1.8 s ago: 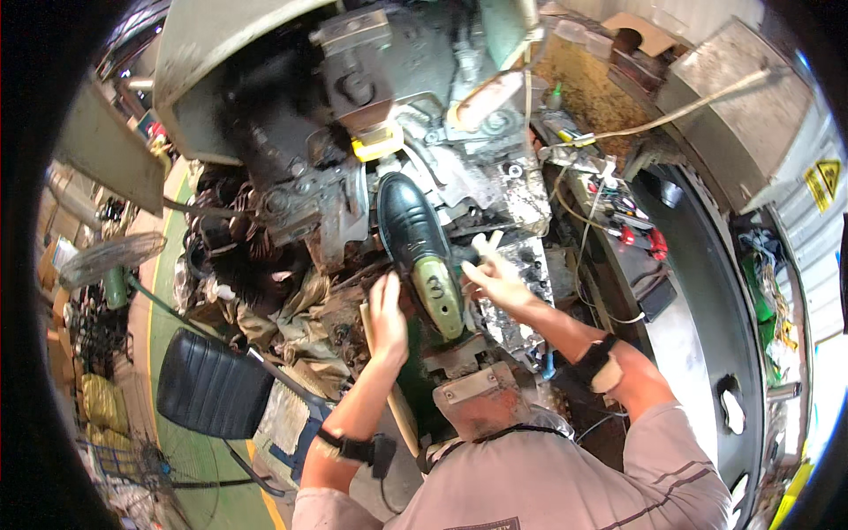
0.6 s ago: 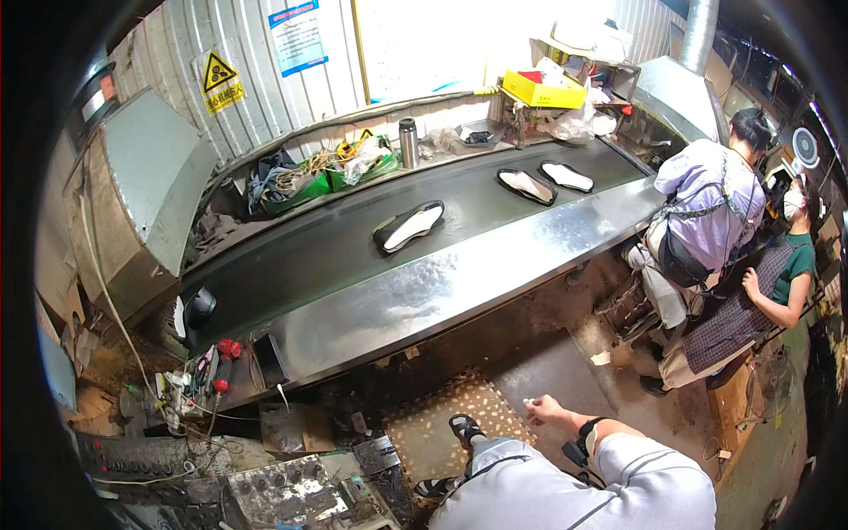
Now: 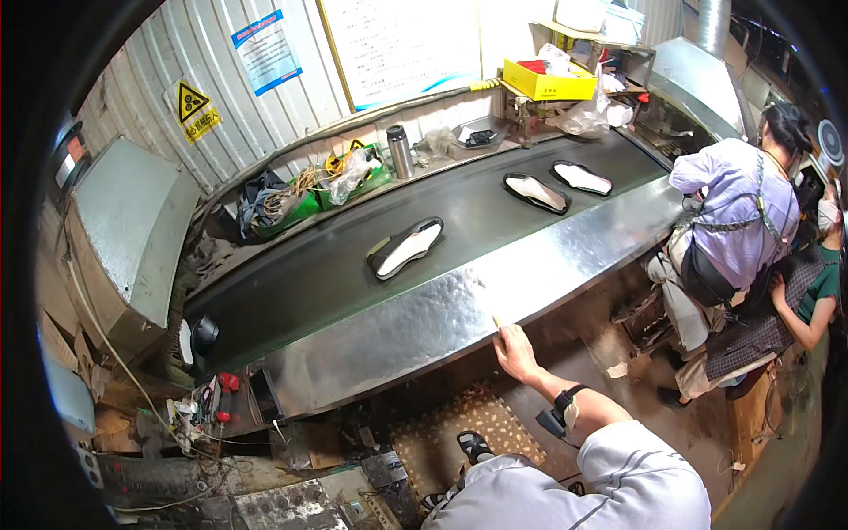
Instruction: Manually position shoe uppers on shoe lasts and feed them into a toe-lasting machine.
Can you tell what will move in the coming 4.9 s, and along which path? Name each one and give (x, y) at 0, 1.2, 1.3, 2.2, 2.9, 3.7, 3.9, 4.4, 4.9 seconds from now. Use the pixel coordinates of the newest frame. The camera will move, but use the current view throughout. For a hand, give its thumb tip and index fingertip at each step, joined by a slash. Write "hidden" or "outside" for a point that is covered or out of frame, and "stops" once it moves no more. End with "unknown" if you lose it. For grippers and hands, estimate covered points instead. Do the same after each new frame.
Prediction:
black leather shoe on green last: hidden hidden hidden hidden (245, 468) (319, 281) (323, 266) stops
left hand: outside outside outside outside (255, 503)/(255, 492) (318, 303)/(318, 300) (315, 332)/(315, 327) (334, 371)/(330, 351) (331, 369)/(328, 353)
right hand: (500, 340)/(502, 323) (490, 315)/(500, 292) (489, 314)/(499, 291) (490, 311)/(500, 290) (415, 366)/(408, 344) (454, 373)/(454, 342) (452, 372)/(450, 345) (418, 346)/(423, 322) (426, 328)/(439, 311)

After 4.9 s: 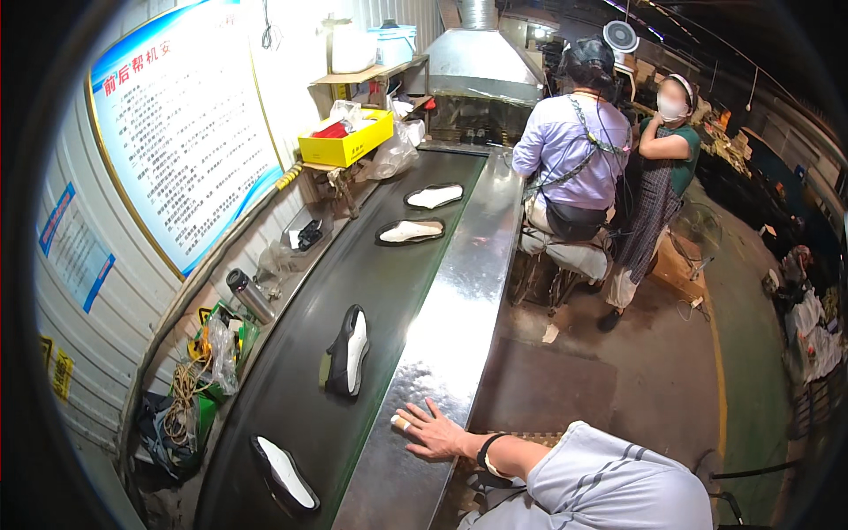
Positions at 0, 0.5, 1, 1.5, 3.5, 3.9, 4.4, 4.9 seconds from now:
black leather shoe upper: outside outside outside outside outside outside (322, 508) (357, 485)
right hand: (410, 445)/(404, 423) (406, 442)/(398, 418) (409, 443)/(402, 418) (408, 443)/(402, 418) (406, 436)/(401, 409) (311, 514)/(319, 494) (397, 449)/(392, 457) (421, 437)/(410, 453)

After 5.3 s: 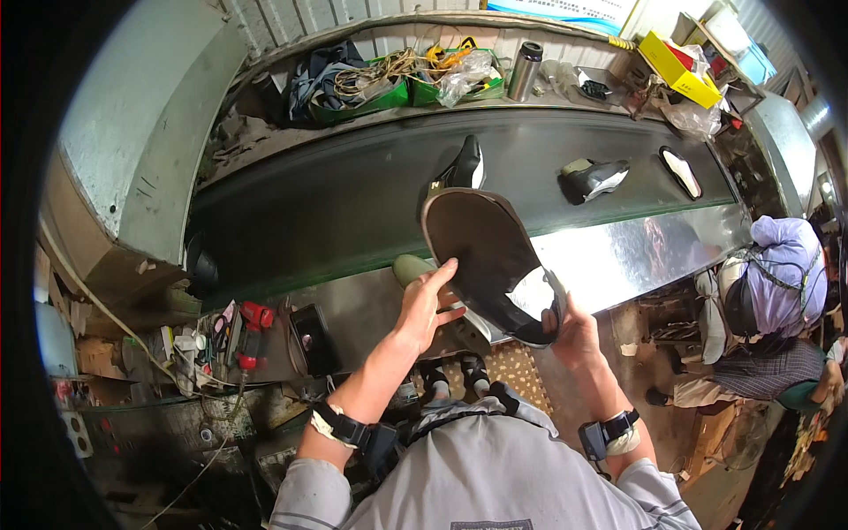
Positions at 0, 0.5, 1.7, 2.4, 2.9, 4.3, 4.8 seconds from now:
black leather shoe upper: (490, 265) (496, 312) (453, 324) outside outside outside outside
green shoe last with white insole: (413, 272) (413, 272) (497, 361) outside outside outside outside
left hand: (451, 272)/(452, 275) (397, 261)/(429, 271) (429, 286)/(413, 293) outside outside outside outside
right hand: (571, 289)/(555, 284) (548, 333)/(541, 311) (501, 388)/(500, 329) outside/(324, 525) outside outside outside

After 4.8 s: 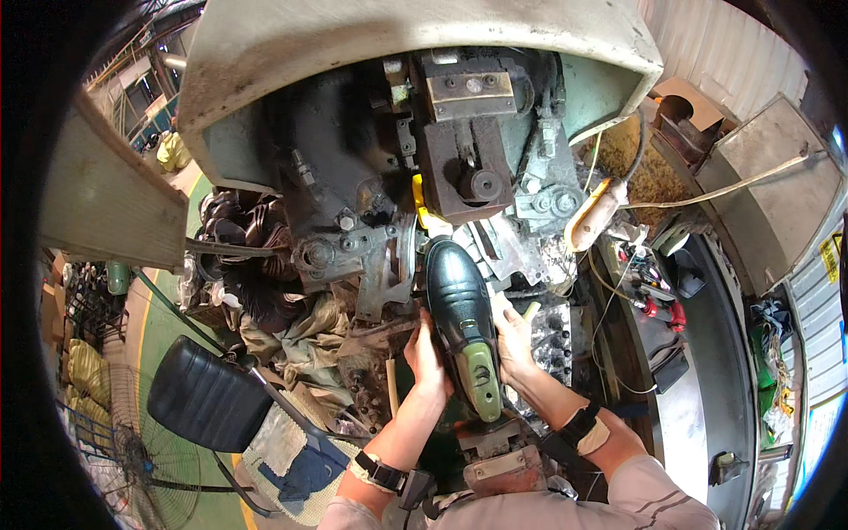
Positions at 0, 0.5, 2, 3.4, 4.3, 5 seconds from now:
green shoe last with white insole: (480, 376) (482, 374) (478, 377) (495, 362) (438, 340) hidden
left hand: (423, 312)/(443, 314) (407, 341)/(417, 342) (427, 319)/(440, 327) (405, 373)/(386, 350) (462, 362)/(429, 309) (413, 282)/(380, 247)
right hand: (495, 301)/(487, 294) (495, 313)/(481, 305) (489, 313)/(488, 302) (628, 360)/(624, 363) (612, 469)/(610, 467) outside

